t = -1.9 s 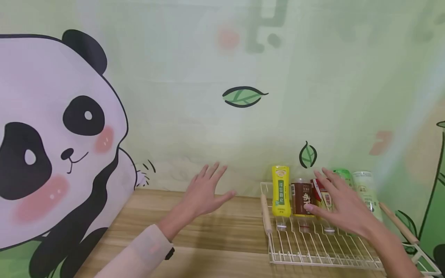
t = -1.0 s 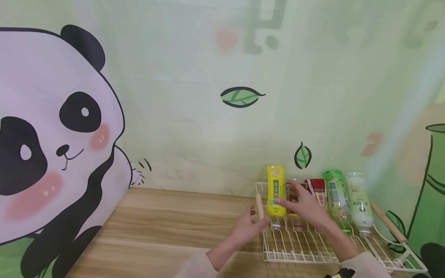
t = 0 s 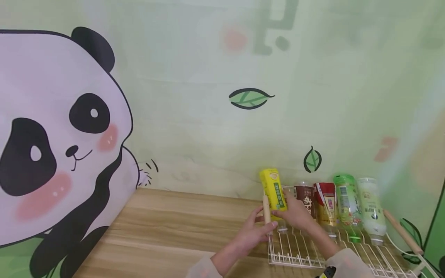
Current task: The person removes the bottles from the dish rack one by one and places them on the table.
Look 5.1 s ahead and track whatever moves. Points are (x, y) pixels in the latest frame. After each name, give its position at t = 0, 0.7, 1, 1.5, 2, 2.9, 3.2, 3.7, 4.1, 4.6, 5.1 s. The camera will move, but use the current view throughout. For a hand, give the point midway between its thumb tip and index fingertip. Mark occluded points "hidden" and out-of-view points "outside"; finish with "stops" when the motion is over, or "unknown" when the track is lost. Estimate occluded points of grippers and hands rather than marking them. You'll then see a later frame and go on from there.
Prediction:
yellow label bottle: (274, 195) (278, 188) (273, 189) (261, 210) (258, 215) (168, 188) (156, 188) (156, 195) stops
brown label bottle: (305, 200) (305, 200) (305, 200) (305, 200) (305, 200) (304, 206) (303, 205) (297, 203) (299, 203) stops
left hand: (263, 208) (256, 198) (253, 185) (246, 201) (244, 206) (169, 185) (158, 186) (157, 191) stops
right hand: (269, 195) (276, 194) (273, 194) (260, 206) (257, 208) (299, 191) (299, 194) (294, 197) stops

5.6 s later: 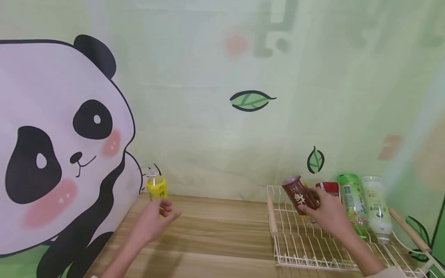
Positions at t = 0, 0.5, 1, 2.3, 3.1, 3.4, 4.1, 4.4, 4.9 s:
brown label bottle: (301, 197) (279, 197) (265, 212) (245, 201) (193, 192) (189, 197) (185, 202) (184, 202) (181, 203)
red and gold label bottle: (330, 191) (330, 191) (330, 191) (330, 191) (331, 205) stops
left hand: (178, 201) (239, 191) (257, 200) (237, 197) (192, 189) (188, 195) (184, 198) (183, 198) (180, 200)
right hand: (295, 194) (275, 194) (262, 206) (283, 189) (316, 194) (320, 199) (323, 206) stops

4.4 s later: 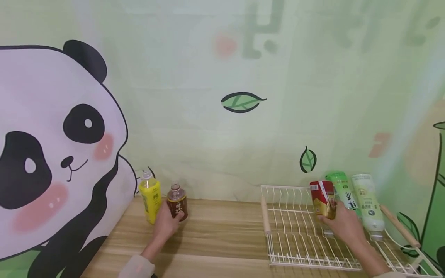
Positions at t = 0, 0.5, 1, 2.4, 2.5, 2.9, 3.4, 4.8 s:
red and gold label bottle: (324, 202) (321, 202) (316, 198) (262, 215) (262, 215) (253, 206) (214, 195) (198, 207)
left hand: (177, 200) (174, 202) (176, 217) (251, 207) (250, 207) (242, 201) (210, 193) (195, 206)
right hand: (317, 204) (316, 204) (311, 199) (261, 211) (262, 210) (268, 200) (307, 186) (336, 201)

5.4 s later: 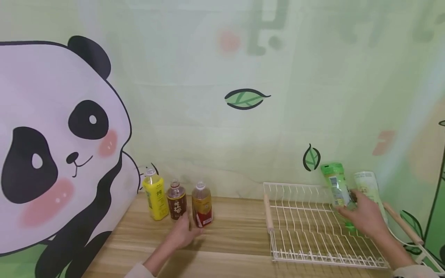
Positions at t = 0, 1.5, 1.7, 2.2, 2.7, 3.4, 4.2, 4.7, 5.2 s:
bright green bottle: (339, 192) (269, 214) (269, 213) (254, 197) (231, 197) (226, 205) stops
pale green and white bottle: (369, 191) (369, 191) (369, 191) (369, 191) (369, 191) (370, 199) (366, 198) (361, 200) (341, 188)
left hand: (194, 212) (260, 205) (259, 204) (242, 197) (227, 195) (222, 204) (221, 204) (222, 206) (226, 203)
right hand: (331, 194) (269, 209) (268, 208) (287, 192) (350, 183) (359, 200) (355, 201) (354, 208) (330, 193)

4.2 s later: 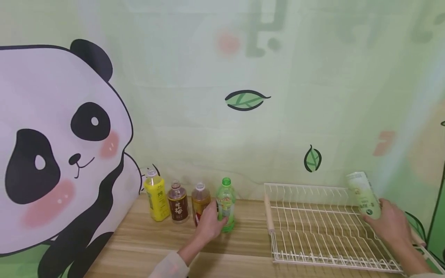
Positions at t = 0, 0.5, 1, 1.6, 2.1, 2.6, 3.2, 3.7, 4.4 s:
pale green and white bottle: (366, 198) (360, 200) (336, 188) (292, 211) (289, 216) (282, 209) (261, 205) (256, 209) (255, 203)
left hand: (222, 205) (222, 207) (226, 203) (273, 202) (273, 209) (264, 203) (252, 207) stops
right hand: (357, 202) (356, 208) (332, 194) (292, 207) (286, 210) (287, 203) (303, 218) (307, 248) (310, 250)

